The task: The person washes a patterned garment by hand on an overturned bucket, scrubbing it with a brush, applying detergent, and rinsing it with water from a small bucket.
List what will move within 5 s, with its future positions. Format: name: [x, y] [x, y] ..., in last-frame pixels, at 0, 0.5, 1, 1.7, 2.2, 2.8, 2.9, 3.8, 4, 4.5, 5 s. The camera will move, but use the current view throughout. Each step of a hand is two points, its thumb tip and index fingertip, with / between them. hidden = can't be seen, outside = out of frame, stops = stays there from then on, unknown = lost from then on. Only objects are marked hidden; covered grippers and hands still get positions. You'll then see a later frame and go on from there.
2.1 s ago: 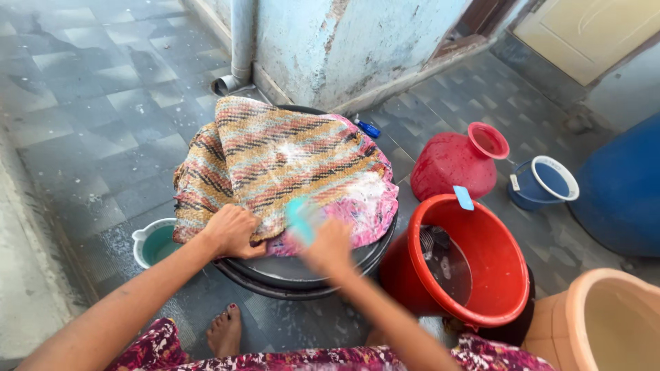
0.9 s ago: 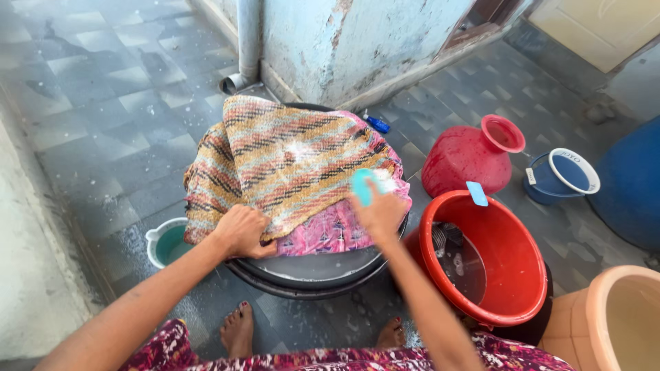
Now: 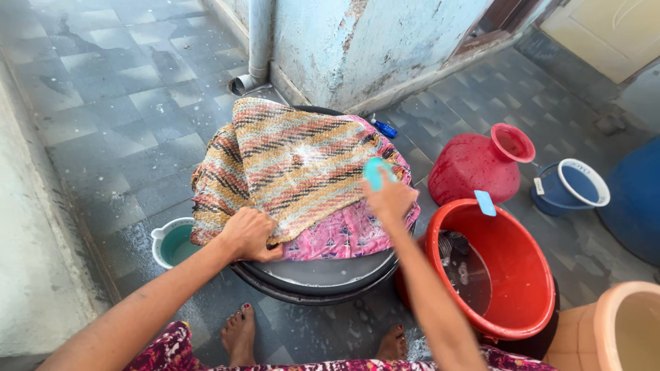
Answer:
striped woven cloth: [291, 167] [288, 169] [291, 169] [282, 139] [342, 13] [312, 178] stops
teal scrub brush: [377, 174] [347, 183] [366, 200] [330, 99] outside [341, 211] [315, 243] [324, 237] [372, 216] [321, 237] [304, 241]
left hand: [283, 250]/[259, 234] [281, 252]/[258, 235] [282, 229]/[269, 223] [203, 163]/[201, 157] outside [283, 220]/[279, 214] [281, 217]/[275, 204] [277, 244]/[270, 206] [283, 246]/[271, 208] [281, 248]/[270, 209] [270, 244]/[269, 212]
right hand: [356, 180]/[377, 165] [334, 196]/[347, 185] [367, 194]/[372, 187] [320, 99]/[347, 84] outside [332, 231]/[348, 205] [315, 255]/[326, 221] [315, 257]/[322, 228] [353, 227]/[371, 203] [311, 257]/[323, 225] [301, 256]/[310, 222]

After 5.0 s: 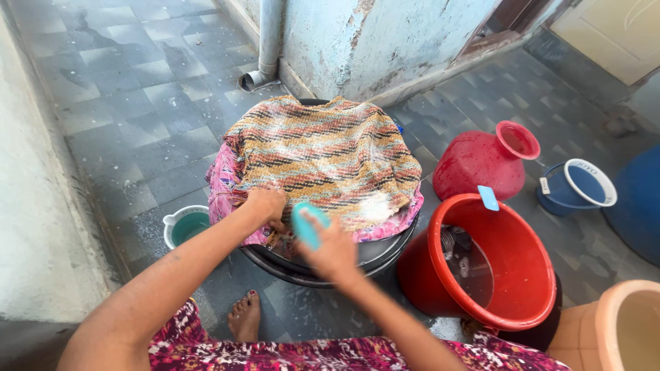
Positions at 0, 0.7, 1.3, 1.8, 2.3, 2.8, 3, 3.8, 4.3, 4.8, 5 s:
striped woven cloth: [320, 163] [316, 157] [322, 167] [319, 166] [321, 167] [321, 166] [322, 168] [360, 187] [362, 184] stops
teal scrub brush: [309, 225] [322, 204] [316, 179] [339, 150] [336, 143] [360, 132] [362, 134] [411, 138] [306, 175] [302, 183] [287, 131]
left hand: [277, 230]/[276, 199] [279, 228]/[269, 198] [258, 176]/[236, 173] [256, 176]/[236, 166] [255, 176]/[238, 171] [309, 238]/[294, 206] [305, 243]/[301, 221] [313, 214]/[302, 189] [309, 227]/[310, 219] [318, 227]/[311, 226] [320, 226]/[312, 225]
right hand: [307, 239]/[315, 206] [308, 223]/[319, 193] [302, 193]/[317, 180] [317, 167]/[332, 146] [308, 157]/[323, 141] [345, 141]/[360, 118] [349, 147]/[361, 120] [395, 156]/[412, 127] [309, 197]/[298, 171] [305, 204]/[292, 180] [284, 153]/[279, 130]

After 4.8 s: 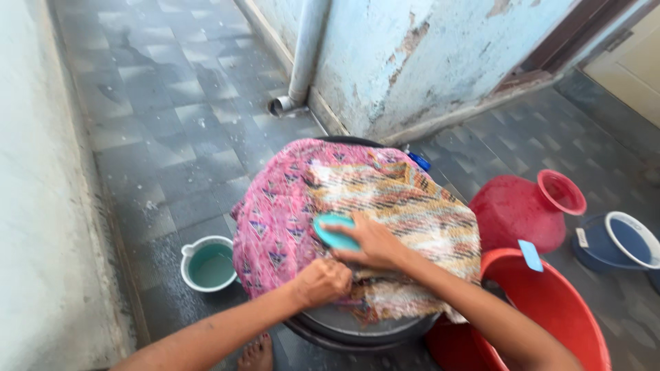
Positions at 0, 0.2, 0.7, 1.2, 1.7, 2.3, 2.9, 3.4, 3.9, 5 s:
striped woven cloth: [395, 235] [396, 235] [394, 234] [396, 235] [395, 233] [394, 236] [401, 255] [443, 262] [614, 217] [360, 208]
teal scrub brush: [336, 231] [323, 171] [322, 170] [327, 179] [329, 175] [333, 148] [386, 188] [614, 263] outside [455, 189]
left hand: [347, 278]/[340, 276] [350, 278]/[341, 276] [350, 278]/[342, 275] [350, 279]/[343, 273] [349, 275]/[342, 272] [348, 279]/[342, 274] [325, 203]/[319, 205] [421, 190]/[431, 181] [453, 89]/[470, 81] [369, 198]/[367, 167]
right hand: [337, 255]/[326, 226] [318, 194]/[315, 170] [311, 184]/[314, 161] [315, 193]/[320, 172] [316, 187]/[323, 165] [321, 161]/[331, 139] [390, 217]/[386, 176] [641, 322]/[599, 231] outside [447, 206]/[472, 182]

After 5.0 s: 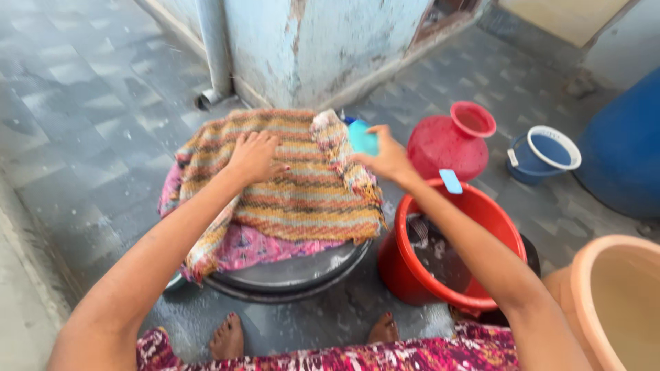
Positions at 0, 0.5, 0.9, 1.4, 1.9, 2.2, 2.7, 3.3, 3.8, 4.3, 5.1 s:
teal scrub brush: [361, 138] [328, 187] [328, 187] [328, 187] [321, 194] [349, 167] [444, 233] [455, 263] stops
light blue soap bar: [451, 181] [454, 169] [447, 176] [401, 148] [322, 187] [359, 174] [444, 196] [353, 201] [252, 206] [261, 198] [247, 187]
teal mug with white rim: [173, 281] [173, 281] [173, 281] [173, 281] [163, 271] [155, 269] [94, 257] [234, 181] [90, 207] [198, 152] [192, 288]
left hand: [286, 168]/[276, 140] [290, 201]/[281, 175] [325, 210]/[317, 163] [199, 176]/[179, 168] [172, 290]/[172, 291] [167, 284]/[168, 286] [100, 268]/[101, 267] [242, 166]/[242, 163] [107, 189]/[106, 175] [236, 126]/[240, 120] [208, 312]/[204, 315]
right hand: [353, 155]/[374, 127] [443, 164]/[460, 153] [439, 175]/[449, 162] [393, 154]/[404, 139] [323, 208]/[311, 174] [360, 198]/[357, 161] [429, 204]/[460, 185] [279, 186]/[280, 149] [253, 222]/[253, 201] [232, 142]/[230, 137] [252, 186]/[251, 173]

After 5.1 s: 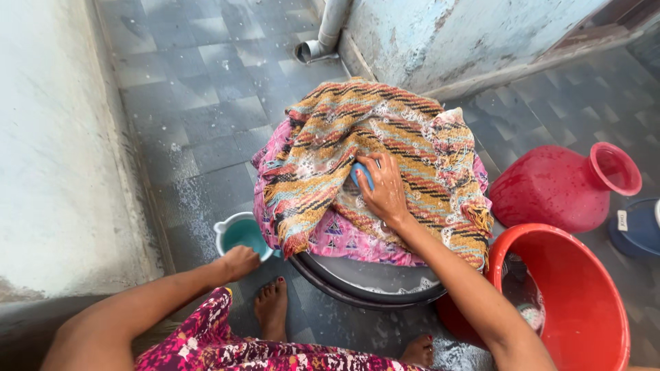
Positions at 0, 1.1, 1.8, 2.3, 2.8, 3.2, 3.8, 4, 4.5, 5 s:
striped woven cloth: [371, 170] [371, 170] [379, 177] [370, 185] [382, 187] stops
light blue soap bar: [361, 176] [454, 199] [416, 141] [390, 161] [359, 184] [354, 125] [338, 117] [348, 133] [381, 217] hidden
teal mug with white rim: [244, 237] [254, 255] stops
left hand: [252, 265]/[248, 266] [369, 231]/[372, 223] [381, 234]/[385, 224] [444, 256]/[436, 249] [323, 172]/[314, 142] [324, 179]/[314, 149] [337, 172]/[321, 143] [340, 169]/[320, 141] [347, 182]/[330, 146] [414, 274]/[423, 232]
right hand: [359, 172]/[361, 158] [429, 209]/[437, 193] [397, 154]/[392, 142] [427, 189]/[431, 178] [350, 188]/[349, 160] [311, 126]/[323, 100] [332, 121]/[340, 101] [336, 136]/[347, 116] [373, 214]/[388, 193] [481, 231]/[475, 222]

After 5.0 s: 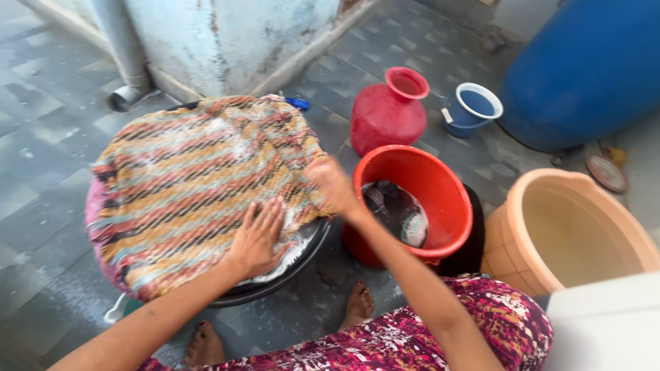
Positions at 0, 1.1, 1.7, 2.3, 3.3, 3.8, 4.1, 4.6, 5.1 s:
striped woven cloth: [211, 191] [211, 191] [211, 191] [211, 191] [211, 191] [211, 191] [211, 191] [218, 192] [251, 189]
teal scrub brush: [415, 229] [415, 229] [408, 238] [405, 234] [214, 216] [183, 233] [242, 154] [222, 121] [241, 128]
left hand: [288, 238]/[277, 201] [263, 190]/[246, 158] [261, 191]/[242, 159] [260, 193]/[238, 161] [171, 216]/[149, 194] [168, 213]/[149, 189] [179, 213]/[154, 189] [245, 253]/[241, 242] [262, 242]/[258, 241]
right hand: [314, 174]/[310, 170] [392, 131]/[403, 128] [388, 235]/[399, 218] [391, 241]/[392, 243] [244, 224]/[231, 202] [205, 248]/[206, 218] [248, 170]/[249, 143] [232, 139]/[230, 109] [257, 141]/[253, 111]

